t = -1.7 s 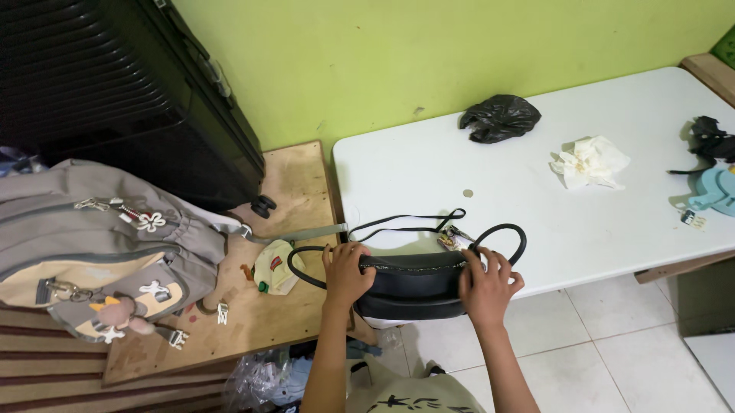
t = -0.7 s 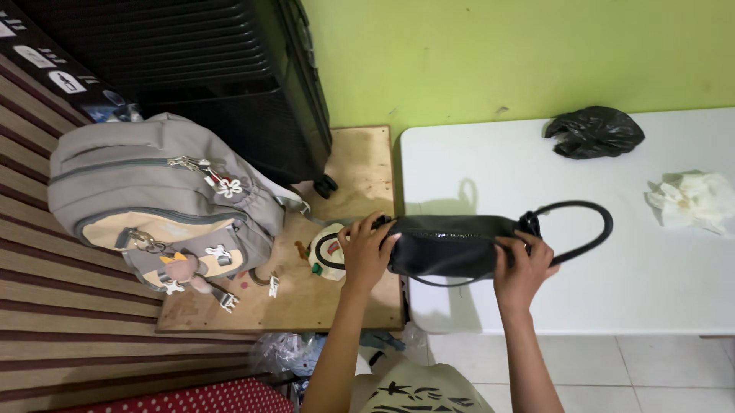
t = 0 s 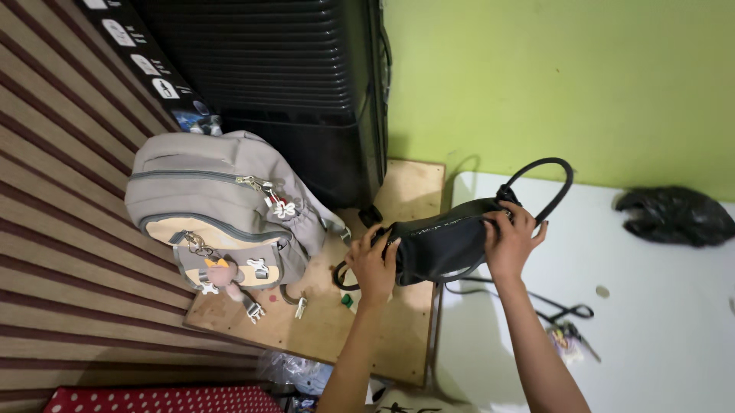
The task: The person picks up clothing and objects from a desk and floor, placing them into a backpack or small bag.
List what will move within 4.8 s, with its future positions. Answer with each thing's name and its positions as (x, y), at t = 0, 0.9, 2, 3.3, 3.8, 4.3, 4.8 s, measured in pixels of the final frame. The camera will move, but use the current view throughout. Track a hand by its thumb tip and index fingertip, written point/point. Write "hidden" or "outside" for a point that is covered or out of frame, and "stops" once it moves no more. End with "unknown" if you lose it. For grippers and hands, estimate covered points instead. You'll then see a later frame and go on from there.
black handbag: (442, 243) (416, 188) (418, 188) (395, 192) stops
small cream pouch with red zipper: (353, 290) (353, 290) (353, 290) (353, 294) (329, 287) (303, 291) (283, 292)
left hand: (397, 243)/(391, 233) (410, 215)/(400, 207) (413, 222)/(398, 211) (345, 305)/(330, 292) (316, 297)/(309, 281) (298, 307)/(289, 298) (281, 310)/(271, 302)
right hand: (486, 223)/(487, 218) (431, 153)/(429, 147) (438, 168)/(431, 151) (376, 291)/(383, 277) (361, 294)/(367, 276) (336, 293)/(339, 272) (319, 290)/(317, 262)

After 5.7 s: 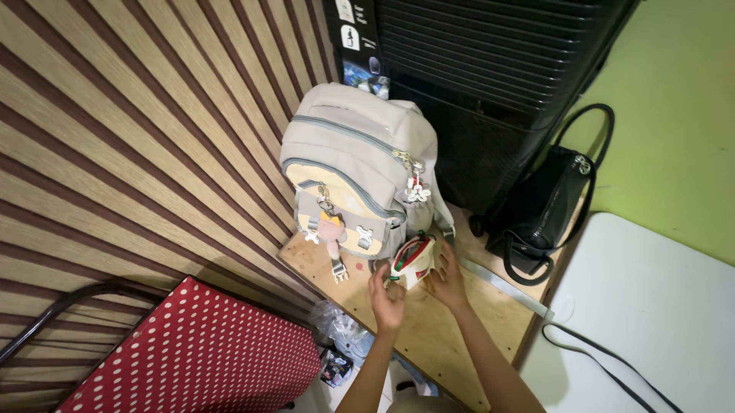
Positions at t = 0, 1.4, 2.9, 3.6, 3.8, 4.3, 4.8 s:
small cream pouch with red zipper: (415, 260) (458, 257) hidden hidden hidden hidden hidden
left hand: (399, 287)/(386, 266) (608, 385)/(618, 367) outside unknown
right hand: (432, 272)/(445, 241) (639, 397)/(649, 382) outside outside outside outside outside

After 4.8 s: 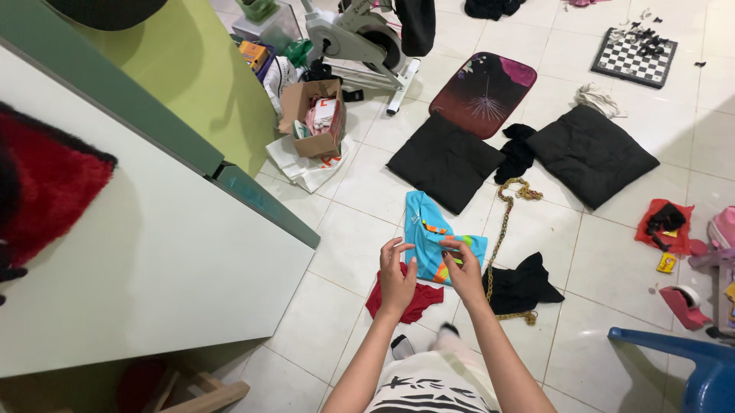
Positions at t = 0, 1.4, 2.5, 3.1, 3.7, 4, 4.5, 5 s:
red garment: (407, 297) (407, 297) (376, 223) (373, 211) (369, 204) (374, 211) (404, 241) (426, 241)
left hand: (413, 260)/(412, 248) (380, 264)/(377, 255) (379, 264)/(378, 256) (381, 260)/(380, 246) (382, 253)/(381, 251) (388, 257)/(387, 254) (411, 256)/(406, 256) (439, 245)/(436, 241)
right hand: (444, 254)/(442, 244) (409, 251)/(408, 245) (397, 260)/(400, 245) (384, 250)/(385, 245) (390, 245)/(390, 239) (404, 254)/(401, 245) (417, 267)/(419, 255) (455, 244)/(454, 236)

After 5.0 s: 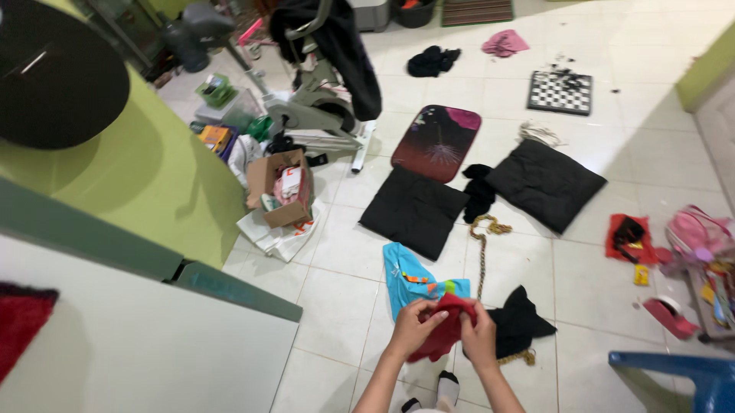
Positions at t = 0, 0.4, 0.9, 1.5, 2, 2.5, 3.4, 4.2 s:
red garment: (442, 327) (490, 304) (570, 329) (651, 315) (661, 257) (684, 185) (710, 121) (696, 37)
left hand: (445, 317)/(439, 311) (465, 297)/(466, 291) (556, 289)/(560, 283) (645, 276)/(651, 271) (671, 213)/(679, 211) (698, 149)/(701, 144) (711, 107)/(702, 103) (697, 30)/(690, 34)
right hand: (464, 312)/(460, 302) (521, 283)/(519, 275) (640, 300)/(642, 293) (663, 319)/(718, 286) (690, 246)/(697, 236) (700, 181)/(709, 172) (731, 100)/(730, 95) (715, 25)/(717, 25)

